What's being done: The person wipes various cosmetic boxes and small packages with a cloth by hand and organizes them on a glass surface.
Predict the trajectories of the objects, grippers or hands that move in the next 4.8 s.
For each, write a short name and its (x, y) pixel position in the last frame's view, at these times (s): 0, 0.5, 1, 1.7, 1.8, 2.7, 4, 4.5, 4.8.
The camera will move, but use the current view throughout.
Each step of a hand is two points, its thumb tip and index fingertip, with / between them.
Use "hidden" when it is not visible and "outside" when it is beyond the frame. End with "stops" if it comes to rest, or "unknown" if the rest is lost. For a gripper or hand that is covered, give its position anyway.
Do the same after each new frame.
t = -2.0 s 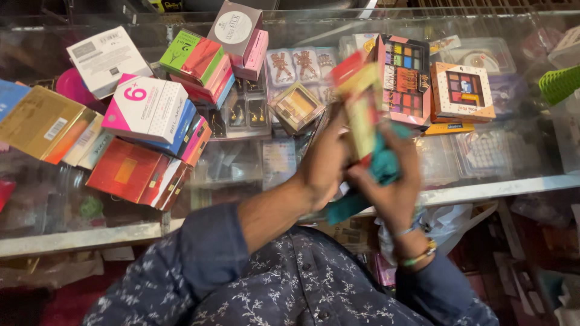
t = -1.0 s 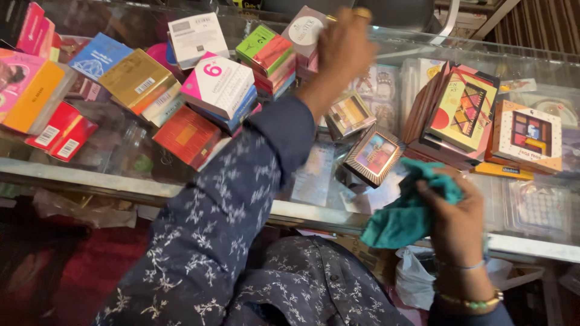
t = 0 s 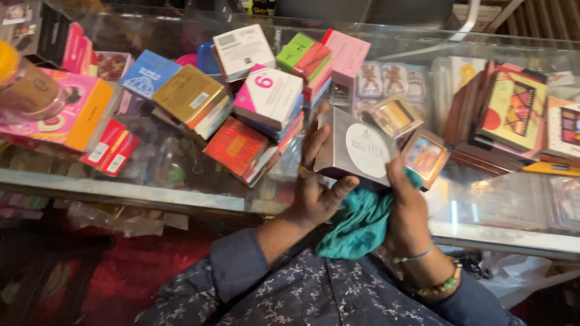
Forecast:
teal cloth: (361, 222) (339, 237) (338, 234) (348, 140) (347, 149) (356, 166) (381, 190) (369, 239) (370, 185)
silver box with round white label: (358, 149) (348, 166) (337, 159) (337, 169) (335, 166) (337, 153) (350, 173) (334, 163) (344, 177)
left hand: (361, 185)/(326, 125) (338, 173)/(341, 146) (352, 181)/(331, 131) (345, 193)/(328, 141) (340, 191)/(327, 142) (327, 147)/(346, 130) (340, 157)/(344, 140) (320, 143)/(319, 120) (350, 163)/(345, 135)
right hand: (397, 160)/(373, 152) (352, 186)/(332, 196) (356, 187)/(341, 193) (341, 114)/(330, 106) (347, 143)/(340, 122) (347, 167)/(360, 123) (391, 180)/(396, 145) (383, 251)/(377, 213) (384, 179)/(386, 135)

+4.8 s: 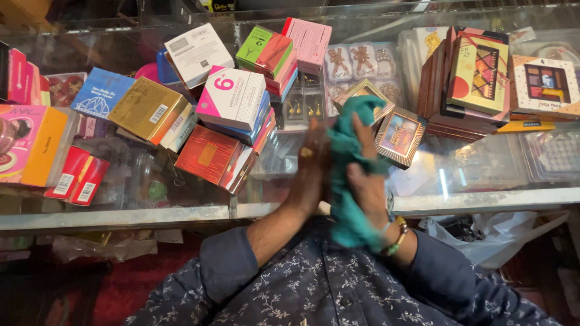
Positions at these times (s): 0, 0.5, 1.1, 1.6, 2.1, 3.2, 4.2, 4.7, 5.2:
teal cloth: (352, 172) (308, 198) (317, 198) (338, 188) (311, 208) (319, 170) (391, 123) (330, 195) (364, 189)
silver box with round white label: (326, 168) (322, 147) (311, 145) (312, 169) (324, 154) hidden (333, 162) (318, 139) (325, 165)
left hand: (329, 152)/(322, 125) (290, 146)/(332, 146) (292, 150)/(317, 156) (304, 139)/(326, 147) (300, 131)/(324, 137) (309, 154)/(341, 149) (332, 159)/(340, 145) (301, 135)/(299, 113) (314, 139)/(309, 116)
right hand: (364, 164)/(361, 119) (330, 211)/(312, 200) (334, 210)/(318, 189) (341, 205)/(336, 181) (343, 215)/(339, 206) (337, 202)/(334, 178) (417, 113)/(421, 89) (338, 230)/(338, 207) (370, 204)/(373, 173)

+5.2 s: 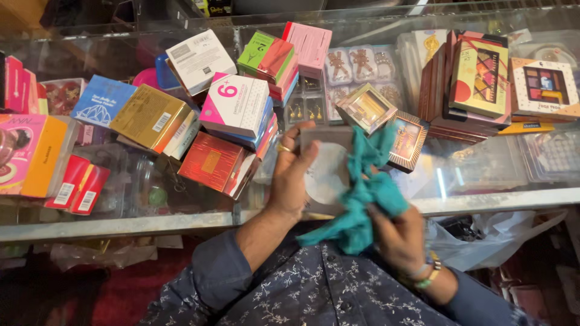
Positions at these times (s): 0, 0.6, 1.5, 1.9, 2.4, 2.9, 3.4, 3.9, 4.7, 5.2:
teal cloth: (364, 195) (372, 219) (460, 227) (453, 231) (393, 180) (358, 149) (373, 129) (287, 155) (311, 154) (342, 148)
silver box with round white label: (324, 170) (322, 149) (484, 174) (460, 160) stops
green and red compact powder box: (266, 56) (266, 56) (266, 56) (266, 56) (266, 56) (291, 84) (332, 131) hidden hidden (310, 179)
left hand: (313, 145)/(309, 122) (308, 129)/(302, 112) (450, 211)/(457, 188) (465, 213)/(468, 189) (347, 92)/(335, 67) (307, 64)/(288, 35) (354, 169)/(306, 86) (299, 159)/(326, 150) (286, 151)/(317, 143) (299, 190)/(314, 154)
right hand: (370, 209)/(373, 178) (392, 240)/(375, 217) (490, 207)/(490, 203) (457, 210)/(461, 184) (400, 170)/(391, 151) (374, 136)/(366, 118) (358, 133)/(375, 101) (296, 150)/(288, 113) (304, 184)/(326, 138) (357, 159)/(346, 145)

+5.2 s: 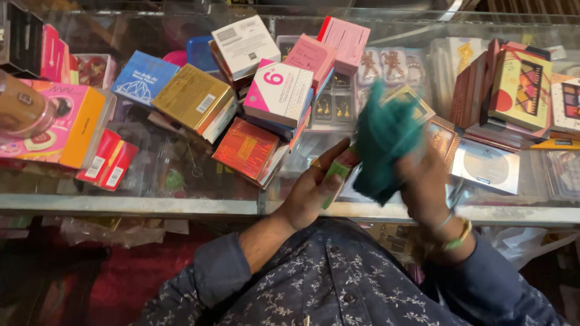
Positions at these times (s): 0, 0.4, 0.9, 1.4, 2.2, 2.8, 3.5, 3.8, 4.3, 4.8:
teal cloth: (385, 143) (377, 152) (389, 151) (379, 145) (358, 177) (338, 177) (408, 176) (407, 174) (358, 165) (374, 122)
green and red compact powder box: (339, 174) (339, 177) (335, 172) (336, 170) (325, 153) (327, 152) (363, 160) (388, 152) (371, 121) (360, 167)
left hand: (332, 183)/(344, 148) (316, 192)/(339, 156) (312, 191)/(330, 143) (309, 151)/(335, 147) (303, 133)/(344, 142) (332, 168)/(342, 145) (343, 148)/(330, 118) (379, 199)/(384, 131) (345, 153)/(363, 137) (350, 170)/(368, 163)
right hand: (403, 155)/(389, 140) (381, 158)/(381, 145) (389, 146)/(386, 137) (400, 135)/(401, 115) (358, 205)/(357, 195) (357, 176)/(354, 133) (421, 170)/(391, 157) (417, 170)/(392, 147) (364, 182)/(365, 147) (373, 146)/(384, 113)

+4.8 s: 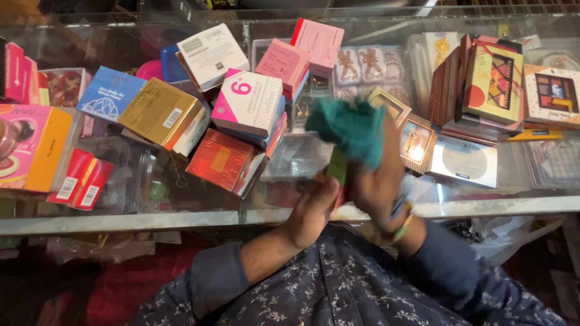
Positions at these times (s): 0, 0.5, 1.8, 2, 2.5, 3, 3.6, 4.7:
teal cloth: (349, 129) (370, 179) (362, 198) (423, 194) (554, 201) (511, 210) (555, 201) (338, 205)
green and red compact powder box: (337, 174) hidden (353, 145) (398, 181) (443, 155) (427, 144) stops
small salmon-pink box: (282, 63) (282, 63) (282, 63) (282, 63) (282, 63) (324, 90) (405, 142) (309, 160)
left hand: (330, 177)/(349, 167) (349, 212)/(365, 181) (354, 178)/(355, 149) (400, 212)/(396, 170) (432, 175)/(459, 143) (333, 70)/(313, 39) (418, 150)/(403, 99) (335, 203)/(307, 144)
right hand: (348, 153)/(360, 119) (376, 155)/(370, 137) (370, 223)/(362, 204) (422, 176)/(418, 147) outside/(556, 173) (518, 198)/(495, 186) (531, 178)/(511, 148) (349, 208)/(339, 200)

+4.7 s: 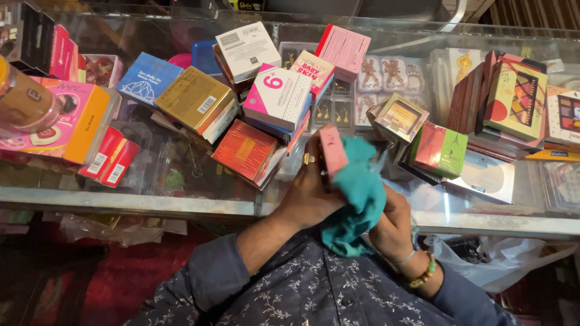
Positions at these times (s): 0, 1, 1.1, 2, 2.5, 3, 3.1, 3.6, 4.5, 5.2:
teal cloth: (355, 199) (413, 139) (384, 134) (352, 182) (363, 180) (348, 186) (375, 189) (397, 167) (377, 179) (376, 155)
small salmon-pink box: (333, 152) (347, 178) (341, 171) (325, 150) (333, 149) (341, 147) (333, 146) (340, 151) (359, 170) hidden
left hand: (355, 195)/(331, 137) (321, 194)/(354, 162) (324, 174)/(348, 171) (293, 130)/(329, 124) (309, 129)/(335, 129) (329, 120)/(331, 117) (313, 122)/(325, 122) (306, 121)/(337, 121) (359, 162)/(355, 133) (343, 158)/(355, 141)
right hand: (367, 203)/(357, 195) (384, 139)/(387, 123) (362, 159)/(364, 143) (366, 198)/(354, 184) (377, 176)/(366, 147) (375, 191)/(367, 181) (403, 190)/(391, 173) (423, 167)/(418, 147) (409, 142)/(377, 134) (352, 183)/(353, 139)

